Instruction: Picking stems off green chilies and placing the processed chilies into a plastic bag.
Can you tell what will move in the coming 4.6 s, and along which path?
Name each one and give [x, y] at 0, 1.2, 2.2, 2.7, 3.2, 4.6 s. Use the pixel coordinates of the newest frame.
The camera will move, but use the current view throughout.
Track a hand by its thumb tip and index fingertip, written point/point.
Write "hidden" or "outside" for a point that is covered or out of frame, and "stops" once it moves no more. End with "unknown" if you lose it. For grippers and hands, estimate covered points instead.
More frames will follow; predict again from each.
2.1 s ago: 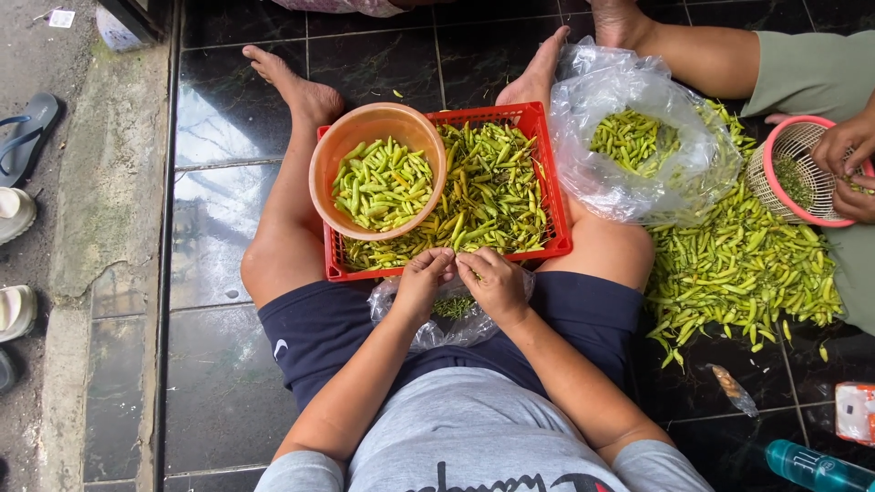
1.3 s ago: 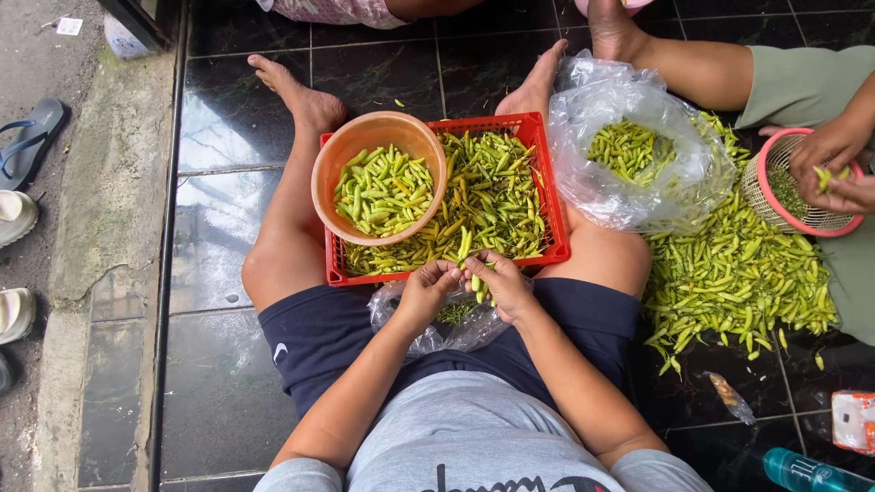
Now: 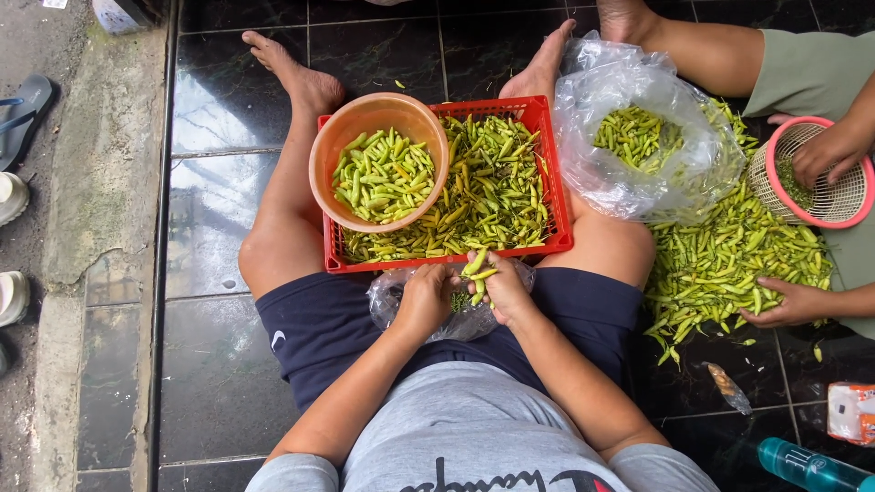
left hand: [458, 280]/[453, 282] [452, 283]/[450, 282] [445, 280]/[445, 281] [446, 293]/[442, 291] [449, 290]/[449, 293] [459, 306]/[452, 303]
right hand: [470, 253]/[469, 263] [472, 254]/[467, 272] [469, 266]/[468, 273] [467, 266]/[468, 266] [461, 270]/[461, 267] [458, 169]/[461, 159]

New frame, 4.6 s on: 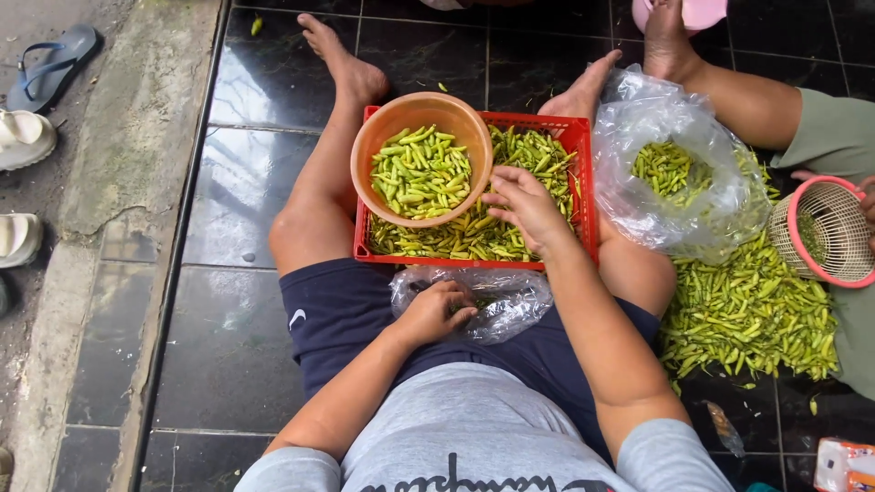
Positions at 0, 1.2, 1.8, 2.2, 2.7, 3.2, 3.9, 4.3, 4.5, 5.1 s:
handful of green chilies: hidden [515, 205] [491, 215] [495, 223] [502, 233] [467, 285] [466, 294] [471, 298] [465, 308] [464, 296]
left hand: [476, 312]/[469, 309] [474, 305]/[475, 302] [477, 198]/[494, 202] [489, 198]/[497, 202] [504, 222]/[506, 230] [470, 270]/[472, 278] [470, 293]/[468, 296] [475, 308]/[471, 308] [474, 315]/[473, 309] [471, 299]/[472, 296]
right hand: [495, 179]/[495, 170] [517, 216]/[512, 204] [507, 229]/[493, 203] [502, 225]/[494, 200] [522, 216]/[520, 209] [481, 280]/[483, 272] [485, 291]/[488, 286] [500, 283]/[492, 281] [478, 298]/[476, 293] [487, 289]/[486, 285]

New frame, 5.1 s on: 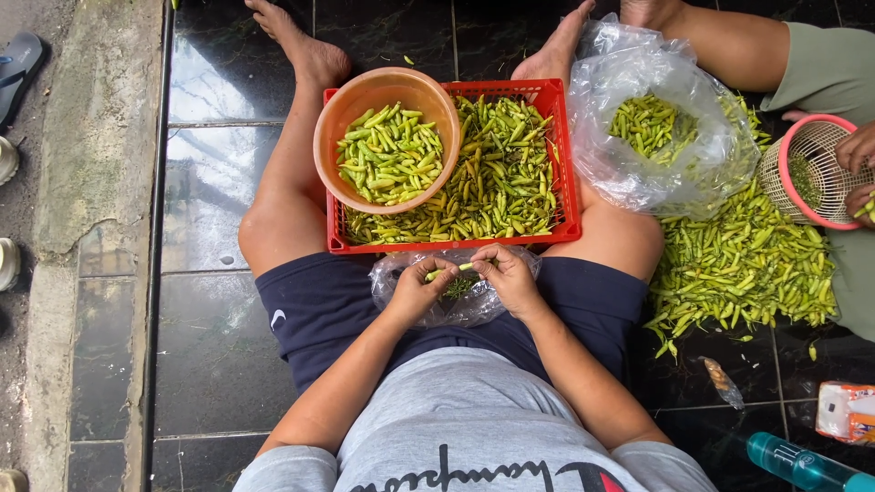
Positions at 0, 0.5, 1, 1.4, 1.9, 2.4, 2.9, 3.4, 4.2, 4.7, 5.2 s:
handful of green chilies: [448, 272] [445, 278] [452, 274] [454, 280] [453, 272] [456, 271] [484, 274] [467, 273] [471, 275] [447, 292] [460, 262]
left hand: [455, 275]/[456, 271] [463, 279]/[461, 276] [458, 284]/[458, 280] [457, 295]/[460, 280] [452, 278]/[453, 266] [447, 263]/[445, 270] [442, 257]/[443, 276] [445, 262]/[450, 274] [449, 269]/[450, 273] [437, 255]/[453, 277] [457, 241]/[461, 267]
right hand: [471, 262]/[471, 259] [472, 265]/[472, 259] [496, 246]/[490, 238] [453, 285]/[450, 271] [461, 278]/[460, 266] [469, 262]/[463, 259] [495, 238]/[479, 256] [456, 276]/[455, 263] [475, 259]/[468, 256] [452, 283]/[441, 274] [462, 266]/[459, 258]

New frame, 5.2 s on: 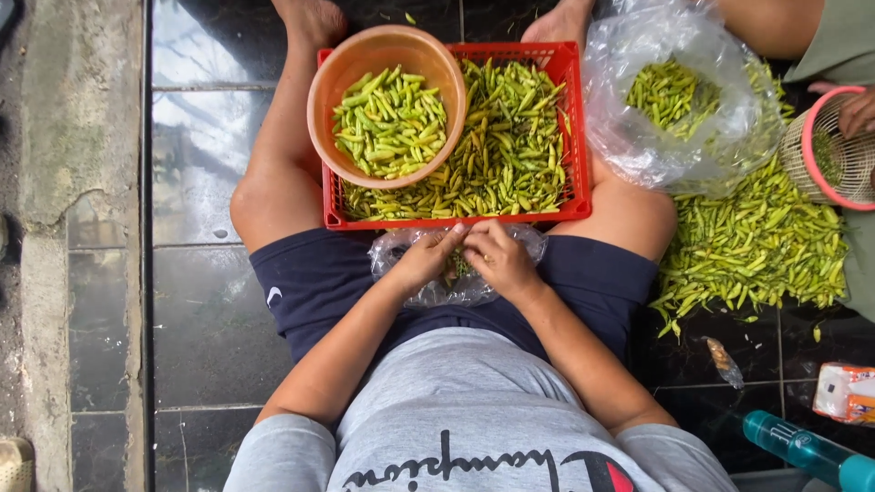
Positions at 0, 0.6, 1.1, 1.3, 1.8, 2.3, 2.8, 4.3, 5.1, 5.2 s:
handful of green chilies: [465, 249] [475, 244] [486, 251] [504, 254] [511, 255] [497, 268] [484, 266] [480, 258] [498, 257] [498, 258]
left hand: [462, 228]/[466, 254] [463, 255]/[456, 255] [463, 253]/[462, 252] [460, 267]/[458, 262] [444, 282]/[442, 282] [442, 282]/[445, 283] [458, 279]/[447, 278] [466, 267]/[465, 268] [463, 269]/[469, 267] [460, 264]/[468, 265]
right hand: [467, 252]/[464, 243] [475, 247]/[478, 244] [479, 249]/[482, 246] [495, 234]/[498, 235] [508, 238]/[502, 233] [485, 250]/[485, 246] [466, 277]/[468, 267] [471, 250]/[475, 247] [491, 238]/[492, 234] [492, 240]/[491, 234]

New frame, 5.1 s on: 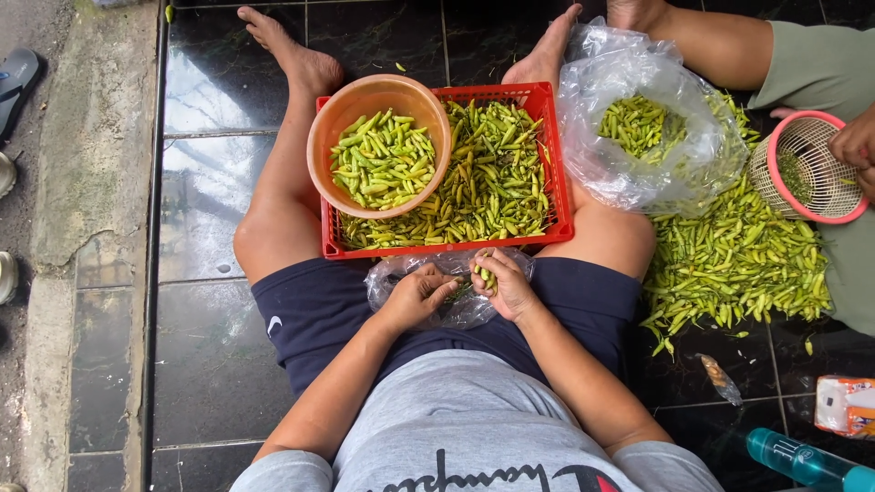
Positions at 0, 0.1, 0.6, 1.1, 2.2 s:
handful of green chilies: [485, 276] [485, 277] [471, 287] [473, 277] [466, 287]
left hand: [452, 288]/[458, 286] [448, 283]/[457, 285] [451, 273]/[458, 279] [450, 270]/[450, 270] [439, 256]/[464, 260]
right hand: [478, 258]/[479, 254] [479, 261]/[478, 254] [457, 269]/[457, 269] [459, 270]/[459, 265] [446, 297]/[444, 287]

